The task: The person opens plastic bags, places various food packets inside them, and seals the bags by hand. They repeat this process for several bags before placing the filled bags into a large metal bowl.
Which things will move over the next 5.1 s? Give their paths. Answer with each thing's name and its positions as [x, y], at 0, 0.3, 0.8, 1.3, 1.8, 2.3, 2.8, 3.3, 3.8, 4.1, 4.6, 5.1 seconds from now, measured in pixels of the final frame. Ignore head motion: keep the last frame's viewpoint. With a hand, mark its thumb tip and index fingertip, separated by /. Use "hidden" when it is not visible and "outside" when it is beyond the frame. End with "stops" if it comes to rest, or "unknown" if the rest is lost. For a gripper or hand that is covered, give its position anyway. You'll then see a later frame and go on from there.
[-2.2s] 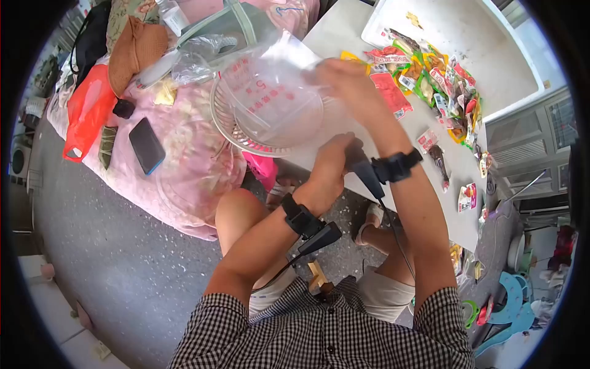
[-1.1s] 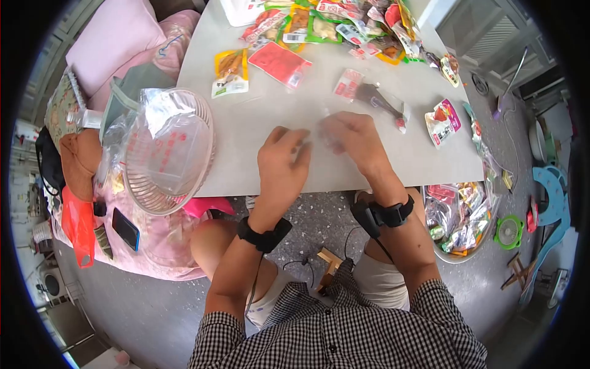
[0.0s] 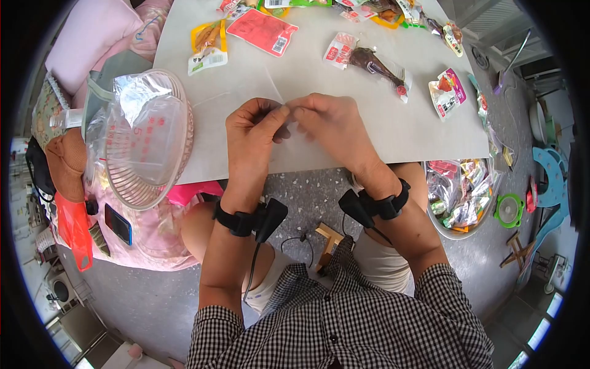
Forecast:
clear zip plastic bag: [249, 111] [253, 110] [256, 108] [259, 111] [252, 114] [254, 120] [256, 112] [251, 109] [256, 110] [256, 109] [255, 110] [260, 105]
left hand: [285, 107]/[287, 112] [288, 110]/[286, 113] [295, 115]/[294, 118] [299, 122]/[297, 125] [298, 121]/[297, 126] [309, 122]/[297, 123] [311, 126]/[297, 119] [287, 121]/[283, 123] [299, 121]/[291, 130] [303, 124]/[295, 131] [300, 125]/[294, 131] [305, 126]/[298, 120]
right hand: [297, 114]/[291, 110] [294, 119]/[288, 113] [301, 108]/[299, 119] [302, 110]/[298, 121] [303, 109]/[298, 119] [302, 105]/[300, 117] [299, 104]/[299, 116] [303, 99]/[294, 112] [300, 109]/[295, 115] [301, 109]/[297, 117] [303, 108]/[297, 117] [306, 112]/[303, 117]

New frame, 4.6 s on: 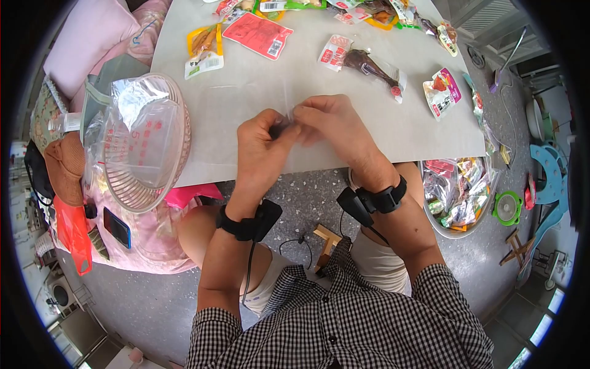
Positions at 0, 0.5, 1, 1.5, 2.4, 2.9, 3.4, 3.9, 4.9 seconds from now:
clear zip plastic bag: [251, 113] [256, 108] [258, 113] [263, 98] [262, 87] [272, 96] [265, 97] [257, 99] [278, 123]
green-edged food packet: hidden hidden hidden hidden hidden hidden hidden [356, 57] [341, 157]
left hand: [296, 127]/[289, 133] [300, 128]/[293, 122] [285, 127]/[278, 135] [281, 125]/[278, 130] [266, 133]/[277, 108] [290, 137]/[292, 118] [277, 136]/[280, 114] [271, 130]/[275, 116] [297, 141]/[298, 118]
right hand: [298, 110]/[292, 119] [301, 114]/[298, 120] [297, 120]/[297, 120] [307, 114]/[317, 108] [314, 103]/[310, 83] [329, 98]/[318, 79] [347, 11]/[343, 7] [381, 85]/[369, 82] [360, 146]/[354, 150]

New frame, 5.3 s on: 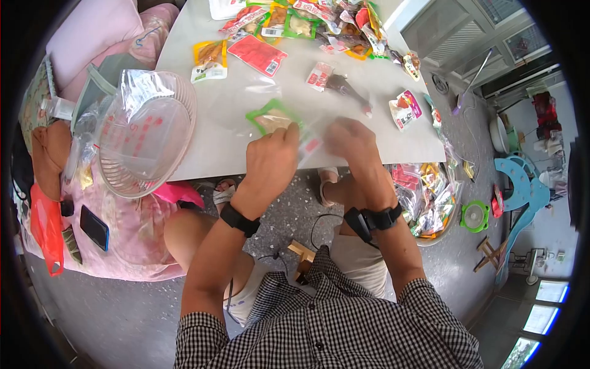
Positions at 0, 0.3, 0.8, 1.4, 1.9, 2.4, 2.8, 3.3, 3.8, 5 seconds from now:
clear zip plastic bag: [272, 125] [267, 120] [258, 124] [252, 104] [255, 104] [261, 107] [271, 111] [269, 109] [268, 112] [252, 118]
green-edged food packet: [279, 125] [266, 119] [252, 121] [250, 100] [252, 99] [258, 102] [263, 104] [261, 104] [259, 105] [253, 97]
green-edged food packet: [301, 25] [301, 25] [301, 25] [301, 25] [300, 25] [355, 90] [352, 158] [335, 131] [357, 132] [243, 120]
left hand: [287, 146]/[294, 125] [287, 148]/[295, 127] [282, 150]/[288, 131] [270, 142]/[272, 126] [276, 141]/[279, 130] [279, 138]/[281, 132] [288, 136]/[282, 139] [285, 135]/[285, 133] [287, 138]/[285, 134] [291, 149]/[295, 133]
right hand: [333, 128]/[330, 125] [304, 154]/[319, 142] [283, 183]/[275, 156] [306, 151]/[300, 135] [307, 30]/[301, 33] [384, 87]/[385, 81] [350, 128]/[344, 121] [340, 138]/[363, 116] [376, 142]/[371, 141] [295, 143]/[284, 130]

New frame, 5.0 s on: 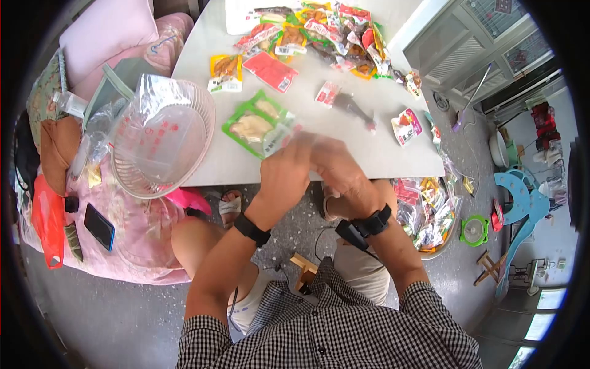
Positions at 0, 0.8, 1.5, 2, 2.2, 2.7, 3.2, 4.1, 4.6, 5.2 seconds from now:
green-edged food packet: [257, 132] [245, 120] [254, 112] [265, 109] [268, 111] [264, 112] [256, 114] [243, 104] [245, 106] [254, 129]
green food packet with white top: hidden [272, 15] [272, 15] [272, 15] [272, 15] [272, 15] [272, 15] [264, 15] [291, 5] [359, 142]
left hand: [302, 161]/[306, 146] [292, 152]/[292, 150] [290, 157]/[293, 146] [296, 149]/[298, 141] [297, 150]/[299, 141] [299, 151]/[301, 143] [296, 155]/[298, 143] [291, 156]/[292, 140] [291, 151]/[292, 141] [293, 143]/[292, 140]
right hand: [306, 156]/[296, 143] [296, 63]/[293, 70] [321, 51]/[317, 48] [337, 58]/[331, 57] [368, 70]/[362, 70] [388, 81]/[382, 80] [374, 68]/[367, 69] [282, 29]/[274, 17] [290, 9]/[298, 10] [368, 143]/[361, 135]

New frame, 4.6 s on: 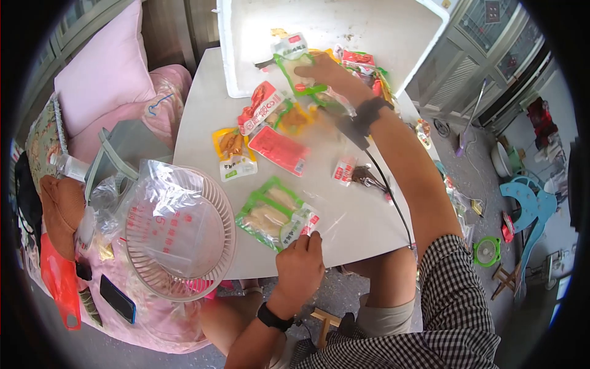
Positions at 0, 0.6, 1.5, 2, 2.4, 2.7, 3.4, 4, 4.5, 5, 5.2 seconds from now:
clear zip plastic bag: [284, 219] [291, 227] [293, 232] [289, 232] [287, 231] [288, 234] [282, 232] [283, 229] [286, 228] [323, 248] [324, 249]
green-edged food packet: [286, 198] [294, 212] [296, 216] [293, 214] [292, 212] [287, 211] hidden hidden hidden hidden hidden
green-edged food packet: [270, 221] [273, 232] [276, 234] [274, 235] [273, 232] [268, 233] [256, 237] [256, 236] [258, 236] hidden hidden
green food packet with white top: [298, 66] [386, 244] [361, 267] [332, 254] [325, 249] [315, 245] [284, 232] [281, 230] [284, 231] [332, 274] [333, 259]
left hand: [316, 246]/[317, 237] [318, 240]/[317, 236] [319, 244]/[319, 238] [319, 248]/[320, 242] [319, 249]/[319, 242] [322, 257]/[325, 246] [318, 258]/[322, 247] [319, 257]/[319, 243] [305, 275]/[316, 258] [291, 252]/[285, 240] [286, 229]/[285, 218]
right hand: [297, 72]/[304, 69] [394, 238]/[386, 227] [369, 253]/[360, 244] [361, 256]/[354, 234] [347, 252]/[343, 244] [342, 243]/[337, 242] [327, 261]/[317, 257] [350, 231]/[352, 213] [339, 224]/[332, 216] [363, 210]/[358, 207] [353, 192]/[348, 200]

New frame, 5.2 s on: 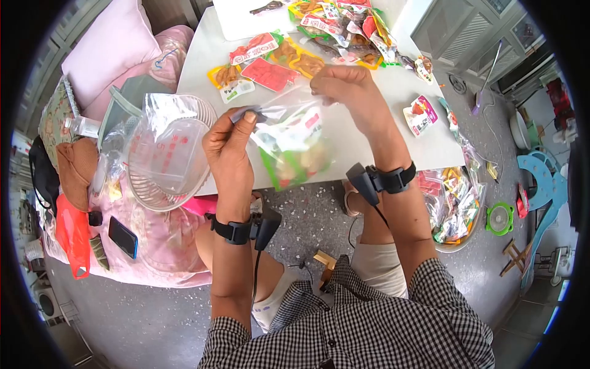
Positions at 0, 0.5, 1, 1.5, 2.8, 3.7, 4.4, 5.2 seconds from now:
clear zip plastic bag: [290, 138] [294, 131] [302, 127] [302, 132] [281, 150] [482, 220] [458, 157] hidden
green food packet with white top: [295, 143] [297, 148] [302, 142] [302, 145] [280, 161] [477, 227] [455, 153] hidden
left hand: [251, 116]/[251, 107] [258, 103]/[258, 95] [295, 111]/[288, 101] [293, 112]/[289, 107] [268, 123]/[266, 111] [350, 147]/[344, 151] [353, 151]/[351, 152] [302, 149]/[303, 154]
right hand: [315, 80]/[314, 92] [320, 96]/[313, 93] [323, 99]/[316, 92] [320, 105]/[317, 101] [330, 135]/[328, 132] [489, 211]/[484, 211] [457, 188]/[454, 187] [318, 137]/[308, 133]

